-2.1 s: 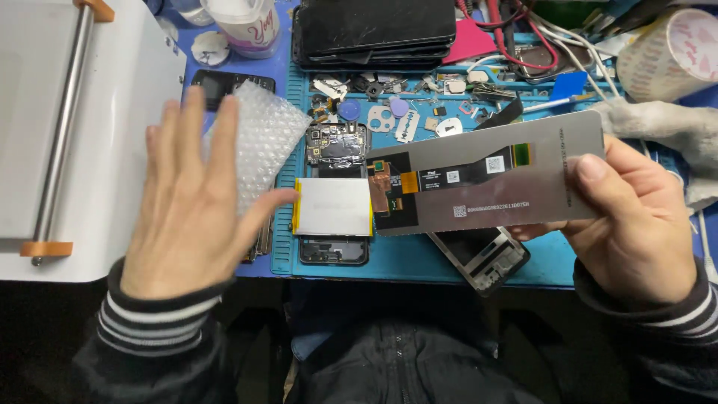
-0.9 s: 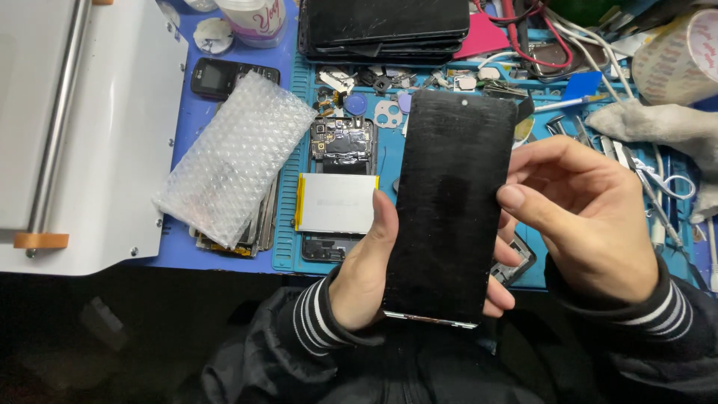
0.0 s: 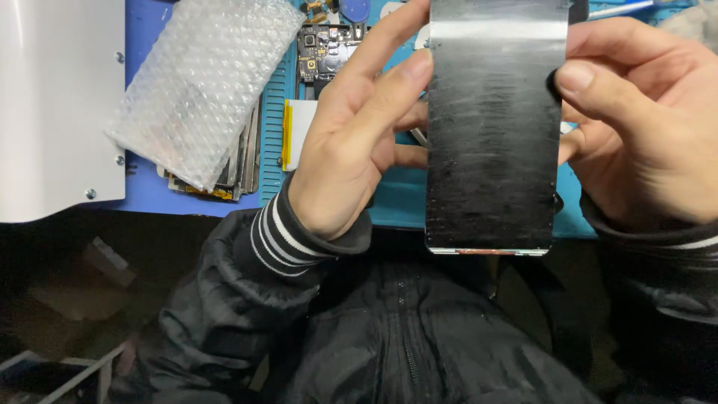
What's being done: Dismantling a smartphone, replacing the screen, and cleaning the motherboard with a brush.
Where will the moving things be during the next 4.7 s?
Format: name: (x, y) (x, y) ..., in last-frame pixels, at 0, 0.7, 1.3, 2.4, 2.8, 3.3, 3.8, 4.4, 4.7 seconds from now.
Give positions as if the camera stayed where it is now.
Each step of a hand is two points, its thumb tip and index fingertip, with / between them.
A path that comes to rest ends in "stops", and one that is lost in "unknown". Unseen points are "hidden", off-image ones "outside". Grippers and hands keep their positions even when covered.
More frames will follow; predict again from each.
replacement phone screen with flex cable: (495, 112) (486, 114) (489, 120) (470, 137) (466, 135) (483, 142) (526, 82) (558, 12) outside
left hand: (418, 78)/(435, 5) (436, 75)/(474, 51) (370, 53)/(461, 47) (457, 149)/(463, 88) (459, 151)/(461, 94) (442, 149)/(457, 123) (475, 78)/(456, 85) (519, 117)/(520, 104) (579, 224)/(563, 229)
right hand: (575, 74)/(556, 46) (560, 67)/(531, 44) (561, 74)/(531, 50) (533, 113)/(525, 90) (533, 115)/(526, 94) (536, 110)/(529, 90) (656, 69)/(471, 95) (685, 0)/outside outside

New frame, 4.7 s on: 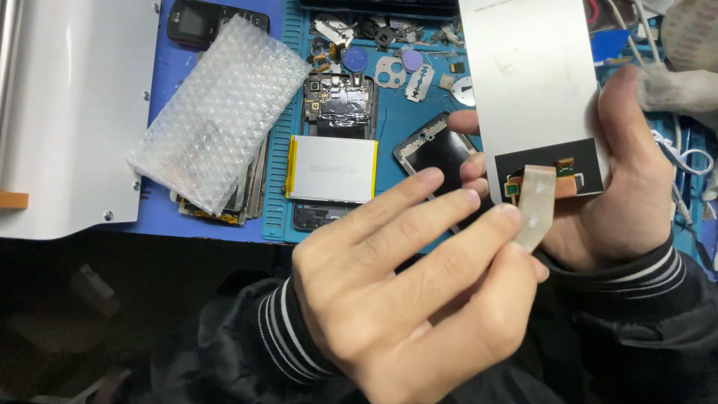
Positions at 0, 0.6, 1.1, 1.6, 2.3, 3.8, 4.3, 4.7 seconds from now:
phone mid-frame chassis: (447, 163) (447, 163) (447, 163) (447, 163) (447, 163) (479, 174) (558, 209) (365, 110)
left hand: (524, 251)/(510, 255) (531, 249)/(441, 16) (507, 202)/(523, 189) (501, 198)/(527, 146) (519, 214)/(542, 207) (420, 210)/(512, 115) (558, 277)/(590, 141) (350, 125)/(407, 21)
right hand: (636, 74)/(512, 37) (663, 84)/(503, 35) (651, 86)/(528, 46) (649, 105)/(526, 66) (643, 98)/(518, 64) unknown

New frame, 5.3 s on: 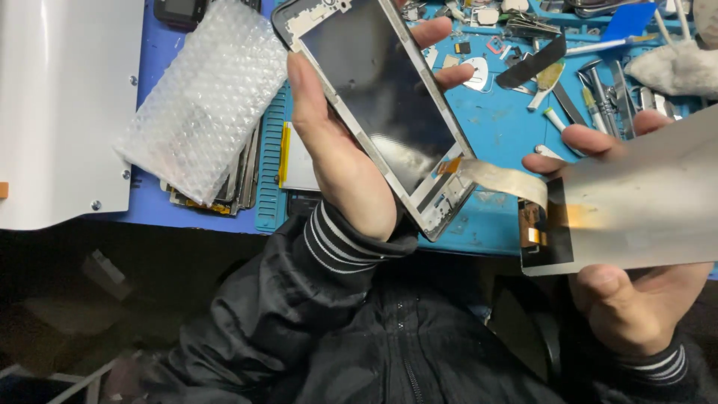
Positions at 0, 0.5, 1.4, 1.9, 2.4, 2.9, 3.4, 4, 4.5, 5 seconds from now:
replacement phone screen with flex cable: (639, 204) (630, 146) (592, 101) (596, 99) (572, 95) (560, 96) (527, 83) (487, 100) (483, 81) (458, 92)
phone mid-frame chassis: (376, 101) (445, 108) (458, 110) (473, 110) (467, 109) (468, 112) (481, 96) (474, 100) (476, 87) (461, 95)
left hand: (286, 71)/(387, 1) (416, 97)/outside (433, 66)/outside (466, 91)/outside (474, 99)/outside (449, 68)/outside (504, 91)/outside (494, 114)/outside (497, 120)/outside (402, 89)/outside
right hand: (581, 266)/(663, 122) (556, 240)/(590, 121) (530, 221)/(542, 84) (531, 237)/(542, 95) (523, 226)/(532, 78) (519, 207)/(524, 70) (503, 221)/(518, 75) (486, 231)/(491, 92) (469, 221)/(490, 99) (426, 270)/(480, 161)

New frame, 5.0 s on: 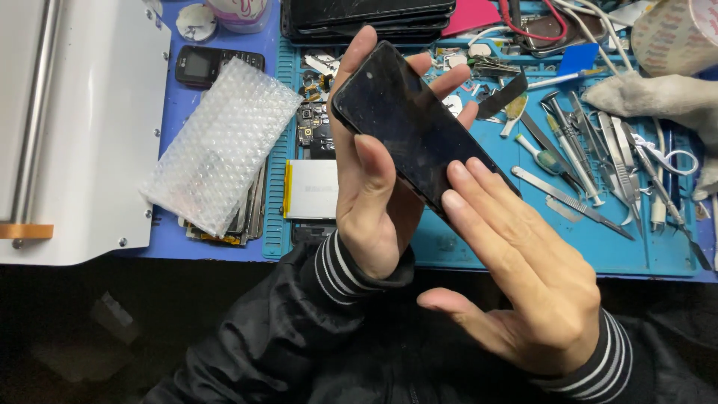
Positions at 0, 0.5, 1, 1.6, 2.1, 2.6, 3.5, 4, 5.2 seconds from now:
replacement phone screen with flex cable: (424, 140) (490, 136) (492, 165) (487, 193) (524, 184) (500, 231) outside (516, 220) (490, 205)
phone mid-frame chassis: (424, 144) (487, 136) (490, 163) (486, 192) (524, 184) (500, 230) outside (516, 220) (486, 203)
empty bubble wrap sleeve: (221, 147) (221, 147) (221, 147) (221, 147) (221, 147) (221, 147) (487, 243) (481, 219) (481, 219)
left hand: (374, 142)/(365, 37) (439, 151)/(394, 63) (413, 162)/(403, 163) (332, 217)/(279, 129) (427, 236)/(402, 145) (410, 257)/(411, 128) (446, 258)/(486, 207) (409, 261)/(405, 157) (452, 257)/(456, 173)
right hand: (410, 294)/(449, 196) (554, 180)/(569, 140) (563, 161)/(541, 139) (530, 169)/(523, 154) (591, 175)/(590, 139) (553, 224)/(546, 203) (713, 193)/(706, 168) (573, 203)/(563, 183) (696, 166)/(682, 176)

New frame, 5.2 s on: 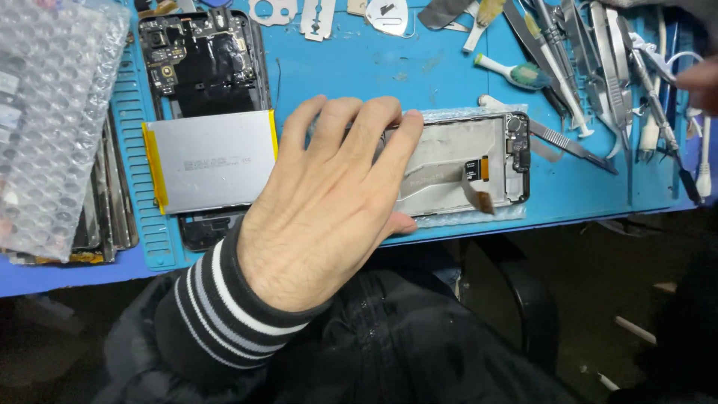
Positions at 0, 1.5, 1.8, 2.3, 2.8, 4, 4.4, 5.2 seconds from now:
left hand: (407, 224)/(406, 115) (455, 216)/(452, 95) (458, 213)/(450, 95) (452, 212)/(450, 95) (456, 216)/(451, 95) (456, 210)/(452, 94) (459, 212)/(453, 99) (461, 206)/(441, 135)
right hand: (656, 72)/(639, 84) (518, 160)/(512, 143) (519, 158)/(511, 138) (507, 184)/(494, 148) (518, 161)/(512, 142) (530, 170)/(517, 156) (515, 177)/(511, 158) (555, 215)/(527, 167)

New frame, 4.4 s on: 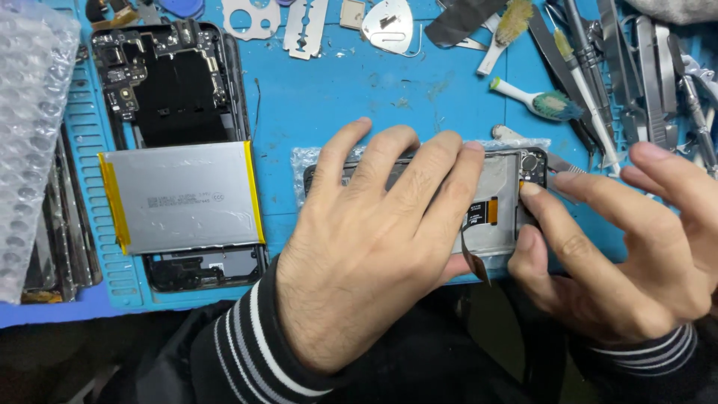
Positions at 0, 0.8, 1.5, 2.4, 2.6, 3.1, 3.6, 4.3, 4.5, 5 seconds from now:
motherboard with black film: (165, 79) (165, 79) (165, 79) (154, 71) (141, 72) (28, 70) outside (84, 172) (116, 229) (243, 233)
left hand: (467, 262)/(472, 143) (470, 252)/(453, 184) (377, 400)/(335, 331) outside outside outside unknown
right hand: (534, 218)/(532, 197) (572, 255)/(547, 202) unknown

